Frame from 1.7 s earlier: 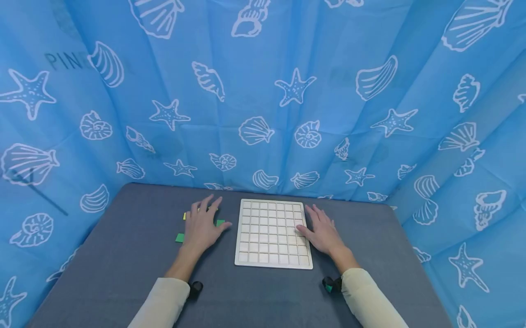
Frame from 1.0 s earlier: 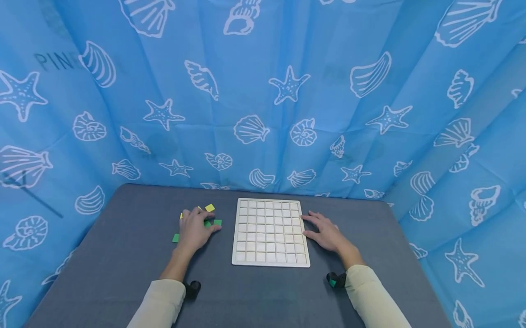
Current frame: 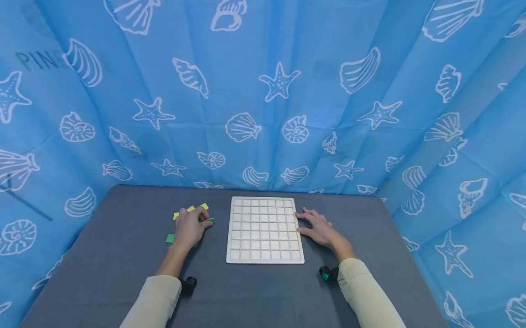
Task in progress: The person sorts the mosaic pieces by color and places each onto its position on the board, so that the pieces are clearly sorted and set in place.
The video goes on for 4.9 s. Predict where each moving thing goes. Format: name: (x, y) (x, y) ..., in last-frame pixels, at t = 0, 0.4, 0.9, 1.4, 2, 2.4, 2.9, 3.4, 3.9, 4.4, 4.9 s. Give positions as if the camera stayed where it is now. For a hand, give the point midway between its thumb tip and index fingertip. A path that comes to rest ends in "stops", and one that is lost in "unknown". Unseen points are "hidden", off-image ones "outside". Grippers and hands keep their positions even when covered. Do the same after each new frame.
green square mosaic tile: (210, 220) (220, 214) (239, 210) (257, 207) (278, 211) (288, 214) (290, 216) stops
left hand: (216, 221) (223, 212) (243, 209) (261, 206) (282, 210) (292, 212) (295, 214) (296, 216) (297, 215) (291, 206) (291, 209)

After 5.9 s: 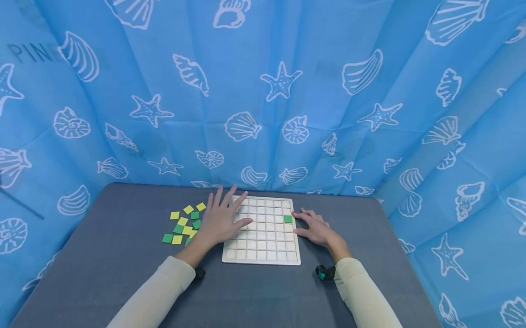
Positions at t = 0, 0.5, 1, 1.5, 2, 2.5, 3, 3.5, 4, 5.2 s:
green square mosaic tile: (197, 224) (197, 224) (197, 224) (197, 224) (197, 224) (198, 223) (201, 214) (212, 206) (237, 209) (273, 211)

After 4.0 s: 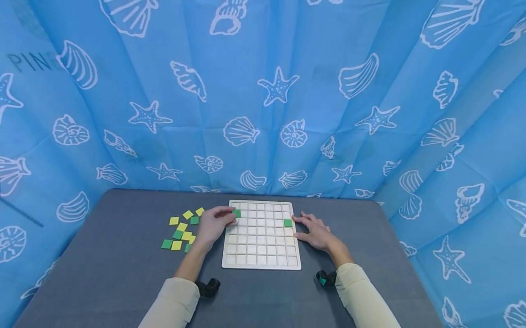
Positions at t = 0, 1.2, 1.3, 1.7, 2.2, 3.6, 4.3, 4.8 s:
green square mosaic tile: (237, 213) (272, 215) (274, 216) (280, 219) stops
left hand: (240, 212) (275, 214) (277, 216) (284, 218) (283, 220) (284, 218) (277, 215) unknown

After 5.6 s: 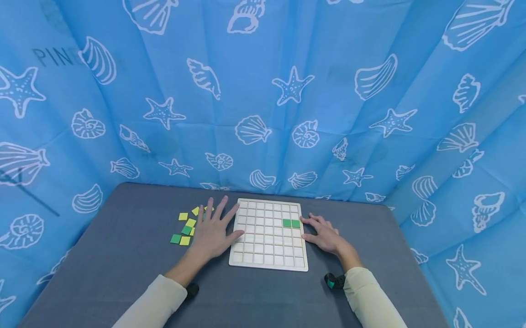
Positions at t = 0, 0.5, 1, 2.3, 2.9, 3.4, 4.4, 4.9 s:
green square mosaic tile: (203, 216) (203, 216) (203, 216) (203, 211) (222, 208) (236, 209) (266, 214) (275, 215)
left hand: (245, 217) (222, 213) (210, 212) (210, 214) (229, 206) (242, 208) (270, 212) (279, 214)

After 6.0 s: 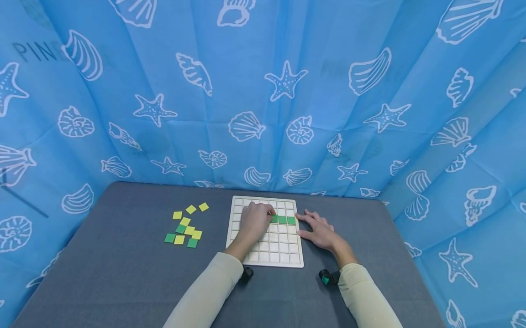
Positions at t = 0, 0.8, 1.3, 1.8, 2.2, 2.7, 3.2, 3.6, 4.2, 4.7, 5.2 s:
green square mosaic tile: (192, 243) (192, 243) (192, 243) (192, 243) (192, 243) (192, 243) (192, 243) (192, 243) (192, 243) (191, 242) (198, 234)
left hand: (279, 217) (282, 214) (274, 212) (261, 210) (249, 214) unknown

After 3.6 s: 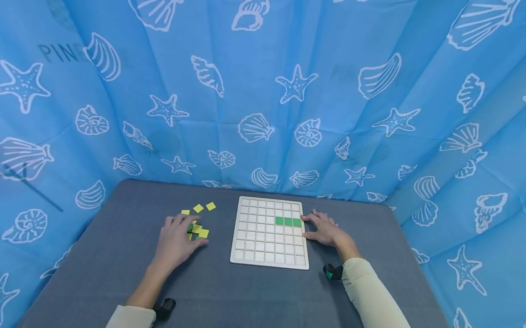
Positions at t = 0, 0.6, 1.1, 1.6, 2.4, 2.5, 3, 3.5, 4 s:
green square mosaic tile: (199, 241) (199, 241) (199, 240) (206, 232) (235, 217) (239, 217) (257, 213) (266, 213) (272, 217)
left hand: (209, 230) (203, 239) (204, 242) (210, 233) (239, 215) (243, 214) (263, 211) (271, 211) (278, 215)

